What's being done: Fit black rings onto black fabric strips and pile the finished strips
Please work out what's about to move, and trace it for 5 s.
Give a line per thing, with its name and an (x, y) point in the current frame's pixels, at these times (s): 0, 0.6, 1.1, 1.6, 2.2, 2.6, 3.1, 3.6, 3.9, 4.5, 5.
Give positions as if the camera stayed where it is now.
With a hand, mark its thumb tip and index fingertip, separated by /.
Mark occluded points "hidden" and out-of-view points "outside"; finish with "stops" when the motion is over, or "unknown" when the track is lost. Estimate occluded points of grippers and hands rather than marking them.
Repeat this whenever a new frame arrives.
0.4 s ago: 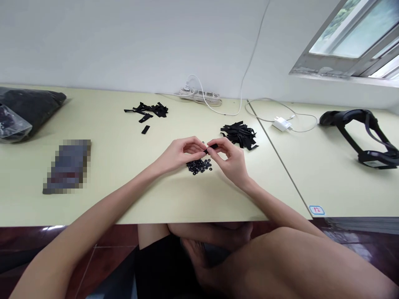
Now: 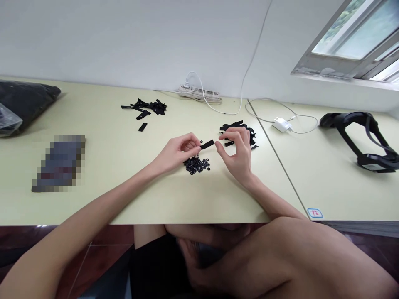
black fabric strip: (207, 145) (204, 146) (205, 152) (205, 154) (206, 152) (207, 152) (204, 146) (201, 144) (198, 141) (201, 148) (209, 137)
left hand: (204, 149)/(199, 150) (207, 153)/(203, 156) (207, 156)/(201, 160) (207, 156)/(201, 162) (209, 154)/(205, 160) (210, 154)/(206, 160) (199, 146)/(195, 153) (196, 143)/(191, 150) (193, 139)/(191, 145) (198, 144)/(201, 148) (192, 137)/(191, 142)
right hand: (217, 142)/(218, 141) (206, 153)/(207, 155) (205, 155)/(205, 156) (204, 156)/(202, 156) (204, 147)/(203, 153) (235, 267)/(229, 232) (208, 189)/(203, 176) (202, 157)/(198, 161) (206, 155)/(209, 156) (240, 296)/(235, 266) (213, 270)/(209, 229)

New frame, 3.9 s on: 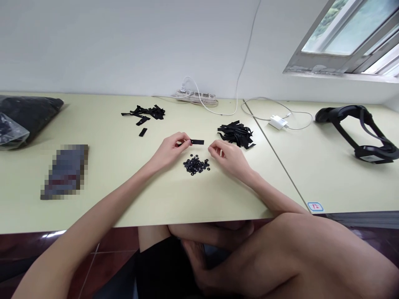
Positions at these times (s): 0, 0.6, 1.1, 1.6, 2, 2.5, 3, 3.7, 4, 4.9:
black fabric strip: (197, 142) (200, 148) (206, 138) (251, 121) hidden hidden hidden hidden hidden hidden
black fabric strip: (143, 132) (143, 132) (143, 132) (143, 126) (152, 130) (203, 151) (208, 142) (206, 145) (205, 145) (206, 151)
left hand: (192, 141)/(190, 147) (197, 145)/(200, 149) (191, 139)/(190, 143) (149, 130)/(147, 128) (155, 127)/(155, 123) (208, 153)/(203, 147) (205, 150)/(202, 145) (209, 153)/(203, 152) (208, 155)/(204, 149) (205, 153)/(206, 152)
right hand: (206, 155)/(208, 156) (243, 287)/(236, 258) (215, 262)/(209, 223) (241, 264)/(239, 256) (244, 288)/(250, 293) (199, 160)/(202, 151) (213, 145)/(207, 145) (206, 152)/(208, 149) stops

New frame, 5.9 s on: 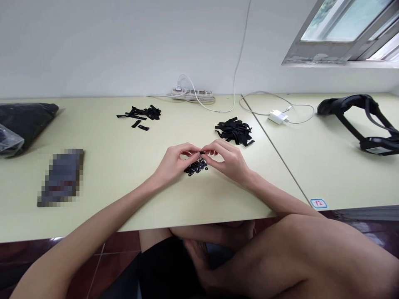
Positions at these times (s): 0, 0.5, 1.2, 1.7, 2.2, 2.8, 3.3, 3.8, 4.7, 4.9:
black fabric strip: (202, 153) (203, 152) (203, 154) (202, 151) (203, 153) (204, 156) (204, 157) (196, 146) (200, 152) (203, 154)
left hand: (203, 154)/(204, 155) (204, 153)/(207, 151) (207, 157)/(200, 159) (206, 153)/(201, 156) (206, 154)/(201, 159) (207, 159)/(202, 162) (208, 159)/(203, 162) (201, 147)/(196, 149) (202, 154)/(199, 149) (201, 152)/(197, 153)
right hand: (204, 154)/(202, 154) (203, 153)/(205, 153) (201, 157)/(204, 155) (202, 154)/(203, 152) (207, 152)/(205, 157) (208, 156)/(206, 161) (208, 158)/(206, 162) (204, 149)/(209, 160) (198, 160)/(196, 150) (196, 163)/(197, 151)

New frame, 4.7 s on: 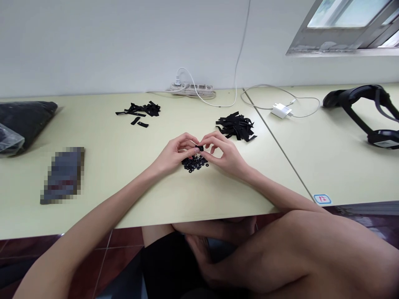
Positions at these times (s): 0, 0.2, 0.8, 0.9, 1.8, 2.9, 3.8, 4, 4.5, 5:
black fabric strip: (200, 148) (203, 151) (201, 149) (202, 149) (251, 117) hidden hidden hidden hidden hidden
black fabric strip: (143, 125) (143, 125) (143, 125) (143, 125) (138, 124) (186, 141) (199, 145) stops
left hand: (202, 150)/(199, 146) (201, 148)/(197, 149) (198, 146)/(194, 152) (199, 147)/(195, 153) (141, 126)/(141, 123) (189, 141)/(190, 144) (200, 145)/(197, 142) (198, 141)/(192, 140) (202, 147)/(199, 145) (203, 147)/(197, 149)
right hand: (198, 157)/(196, 146) (197, 159)/(197, 148) (198, 158)/(200, 150) (200, 154)/(201, 150) (249, 112)/(247, 110) (193, 148)/(190, 145) (201, 145)/(206, 149) (206, 145)/(210, 149) (207, 144)/(210, 144) (197, 149)/(199, 153)

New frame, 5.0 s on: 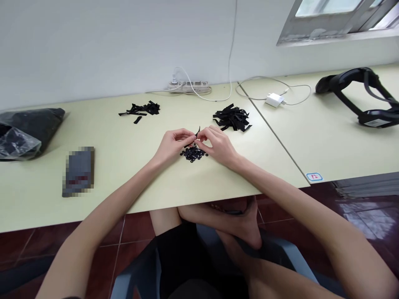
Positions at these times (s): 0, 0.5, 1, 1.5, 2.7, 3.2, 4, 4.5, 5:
black fabric strip: (198, 133) (197, 137) (198, 140) (194, 133) (203, 133) (236, 112) hidden hidden hidden
black fabric strip: (138, 120) (138, 120) (138, 120) (138, 120) (138, 120) (138, 119) (169, 128) (200, 137) (198, 133)
left hand: (201, 136)/(196, 139) (199, 138)/(197, 141) (201, 142)/(199, 145) (197, 134)/(192, 137) (191, 134)/(189, 136) (144, 124)/(143, 119) (172, 127)/(168, 127) (201, 137)/(197, 146) (199, 131)/(196, 142)
right hand: (196, 139)/(199, 143) (200, 138)/(198, 141) (201, 141)/(203, 145) (203, 139)/(205, 144) (212, 125)/(208, 126) (236, 116)/(233, 103) (220, 125)/(212, 127) (202, 140)/(199, 138) (201, 139)/(202, 133)

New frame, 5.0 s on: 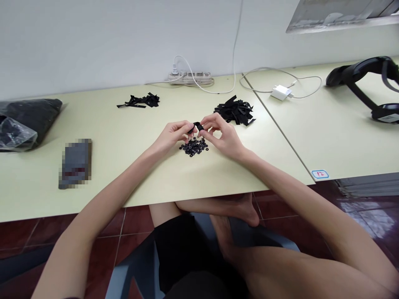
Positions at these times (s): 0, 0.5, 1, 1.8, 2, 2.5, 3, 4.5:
black fabric strip: (197, 126) (197, 129) (201, 131) (202, 133) (199, 129) (198, 129) (203, 135) (204, 137)
left hand: (198, 125)/(195, 136) (200, 131)/(202, 126) (202, 133)/(197, 135) (206, 137)/(200, 139) (206, 134)/(198, 138) (206, 134)/(198, 138) (208, 137)/(200, 140) (207, 138)/(201, 141)
right hand: (200, 133)/(201, 126) (203, 130)/(203, 132) (206, 131)/(204, 136) (203, 133)/(202, 139) (203, 132)/(201, 135) (203, 131)/(201, 134) (204, 133)/(203, 138) (203, 138)/(203, 141)

